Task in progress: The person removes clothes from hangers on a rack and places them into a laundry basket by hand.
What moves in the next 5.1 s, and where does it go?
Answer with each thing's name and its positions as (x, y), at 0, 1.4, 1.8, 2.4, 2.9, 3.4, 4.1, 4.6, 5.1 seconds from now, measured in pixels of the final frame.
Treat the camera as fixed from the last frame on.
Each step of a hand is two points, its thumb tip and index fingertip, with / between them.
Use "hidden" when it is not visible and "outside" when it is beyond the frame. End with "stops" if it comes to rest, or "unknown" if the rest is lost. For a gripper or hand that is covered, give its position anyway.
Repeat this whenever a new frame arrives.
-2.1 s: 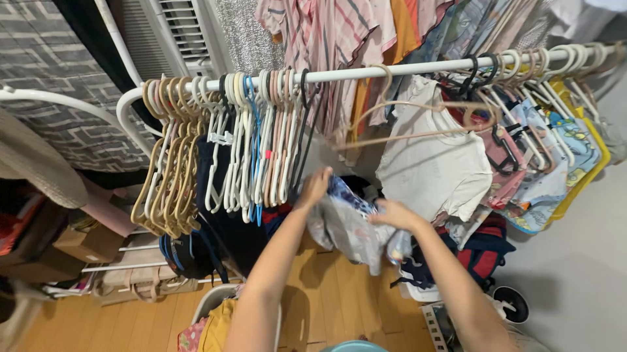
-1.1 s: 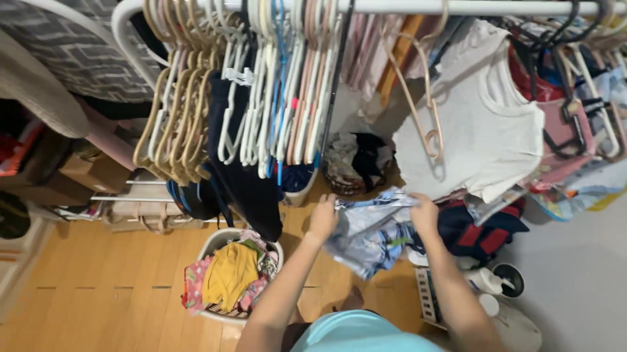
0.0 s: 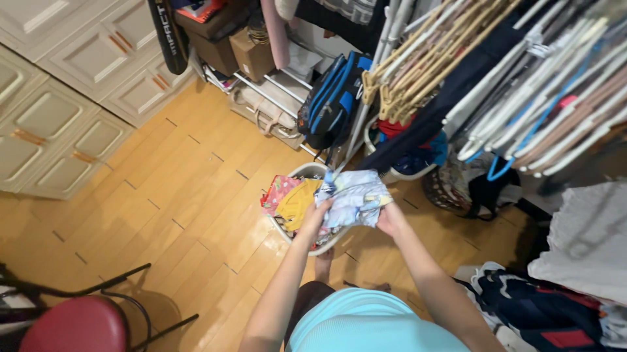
light blue patterned garment: (355, 198) (324, 199) stops
white T-shirt: (588, 240) (588, 240) (588, 240) outside outside (553, 201) (569, 187) (581, 192) (568, 190)
peach plastic hanger: outside outside outside (624, 111) stops
left hand: (334, 201)/(339, 200) (482, 222)/(495, 208) (519, 229)/(531, 216) (582, 196)/(599, 157) outside outside outside outside outside
right hand: (378, 189)/(363, 189) (625, 237)/outside (599, 186)/(626, 173) outside outside outside outside outside outside

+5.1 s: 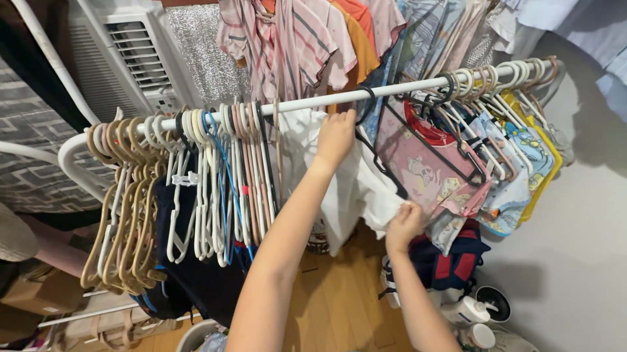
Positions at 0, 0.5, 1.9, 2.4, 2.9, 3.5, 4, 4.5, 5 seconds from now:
white T-shirt: (353, 186) (345, 193) (369, 206) (347, 231) (334, 232) (330, 291) (258, 320) outside outside
black plastic hanger: (377, 154) (378, 169) (423, 149) (393, 143) stops
left hand: (350, 121)/(352, 119) (334, 116)/(334, 114) (341, 140)/(339, 140) (308, 183)/(308, 187) (302, 238)/(300, 217) (299, 271)/(295, 262) (269, 311)/(271, 302) outside/(193, 348) (306, 257)/(300, 237)
right hand: (405, 204)/(406, 205) (388, 183)/(388, 182) (413, 163)/(402, 170) (369, 239)/(367, 227) (370, 201)/(365, 186) (362, 243)/(361, 242) (289, 319)/(279, 317) (287, 294)/(276, 288) (360, 221)/(357, 214)

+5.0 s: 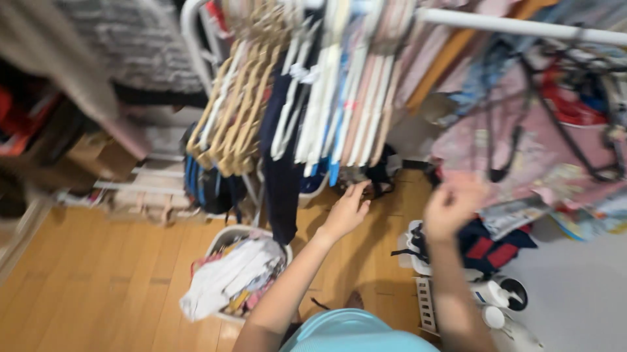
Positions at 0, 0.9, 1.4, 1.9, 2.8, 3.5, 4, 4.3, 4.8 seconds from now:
pink shirt with red collar: (529, 147) (529, 147) (529, 147) (529, 147) (527, 162) (484, 164) (451, 165) (470, 148) (442, 195)
black plastic hanger: (505, 117) (396, 87) (415, 94) stops
black plastic hanger: (573, 117) (573, 117) (574, 125) (518, 101) (452, 92) stops
tan plastic hanger: hidden hidden hidden (610, 99) (626, 105) (610, 85) (620, 78) (622, 73) outside
left hand: (368, 203)/(368, 181) (424, 179)/(423, 152) (434, 156)/(431, 124) (419, 167)/(415, 143) (430, 167)/(423, 131) (454, 101)/(449, 74) (450, 86)/(448, 86) (447, 79)/(447, 80) (432, 119)/(431, 116)
right hand: (444, 186)/(447, 178) (380, 154)/(390, 131) (590, 171)/(608, 157) (484, 155)/(495, 142) (563, 155)/(583, 141) (534, 143)/(532, 132) (537, 129)/(537, 126) (554, 160)/(555, 160) (484, 187)/(481, 186)

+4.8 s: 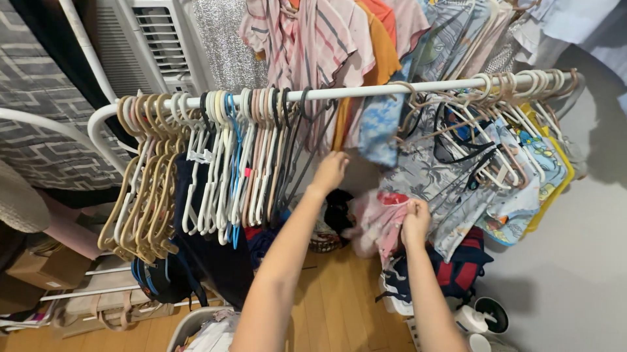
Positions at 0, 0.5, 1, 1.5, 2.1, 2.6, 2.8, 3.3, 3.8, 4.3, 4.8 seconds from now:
pink shirt with red collar: (380, 223) (378, 259) (357, 253) (351, 273) (362, 222) (336, 264) (312, 282) (270, 304) (225, 326) (203, 344) (210, 342)
left hand: (345, 160)/(344, 157) (362, 253)/(369, 233) (360, 245)/(361, 225) (328, 253)/(323, 248) (325, 250)/(329, 243) (299, 258)/(299, 260) (309, 265)/(315, 266) (268, 296)/(273, 287) (210, 338)/(213, 326) (214, 343)/(200, 336) (306, 269)/(301, 248)
right hand: (412, 206)/(409, 206) (398, 210)/(394, 208) (376, 223)/(372, 222) (383, 249)/(380, 241) (406, 252)/(410, 251) (363, 239)/(357, 237) (325, 274)/(317, 269) (284, 295)/(279, 286) (255, 300)/(247, 299) (270, 303)/(263, 295) (342, 244)/(337, 235)

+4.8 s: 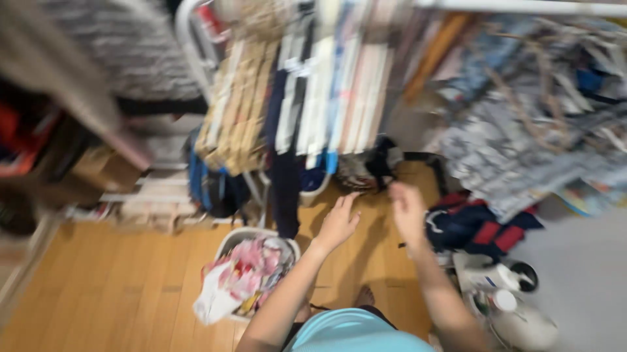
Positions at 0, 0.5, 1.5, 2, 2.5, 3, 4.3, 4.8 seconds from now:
grey palm-print tank top: (519, 142) (519, 142) (509, 149) (465, 147) (443, 158) (439, 152) (410, 154) (397, 162)
tan plastic hanger: (534, 103) (510, 98) (415, 88) stops
white plastic hanger: (621, 103) (621, 103) (609, 90) (519, 99) (504, 87) (498, 100) (512, 100) (533, 96)
left hand: (358, 215)/(355, 194) (416, 189)/(415, 169) (463, 142)/(461, 113) (464, 91)/(463, 62) (440, 69)/(444, 66) (426, 76)/(445, 58) (425, 71)/(441, 57) (423, 69)/(435, 60)
right hand: (397, 198)/(395, 188) (502, 150)/(505, 144) (600, 127)/(622, 114) (527, 121)/(525, 107) (567, 135)/(563, 133) (521, 153)/(519, 153) (488, 158)/(481, 158) (460, 112)/(460, 104)

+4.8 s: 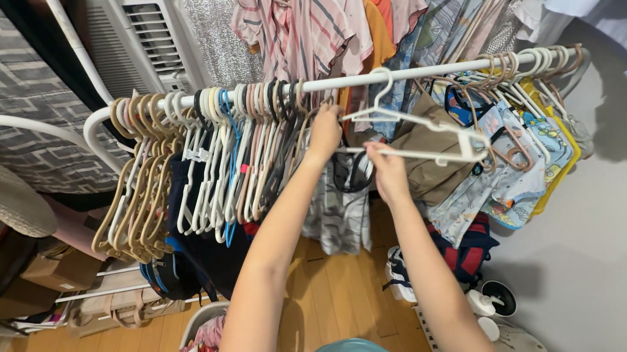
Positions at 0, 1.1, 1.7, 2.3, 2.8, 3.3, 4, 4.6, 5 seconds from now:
grey palm-print tank top: (341, 200) (387, 191) (371, 198) (356, 238) (361, 285) (309, 265) (245, 306) (209, 339) (226, 332)
white plastic hanger: (407, 132) (457, 111) (418, 120) (392, 138) stops
left hand: (333, 120)/(340, 111) (347, 163)/(348, 162) (339, 186)/(343, 184) (325, 222)/(327, 216) (326, 265)/(329, 259) (310, 277)/(307, 266) (247, 329)/(224, 308) (245, 317)/(238, 307) (316, 257)/(314, 238)
right hand: (371, 150)/(370, 143) (430, 129)/(424, 129) (407, 145)/(405, 140) (381, 210)/(377, 201) (377, 239)/(372, 235) (327, 275)/(312, 258) (256, 288)/(250, 287) (291, 275)/(287, 268) (345, 232)/(342, 224)

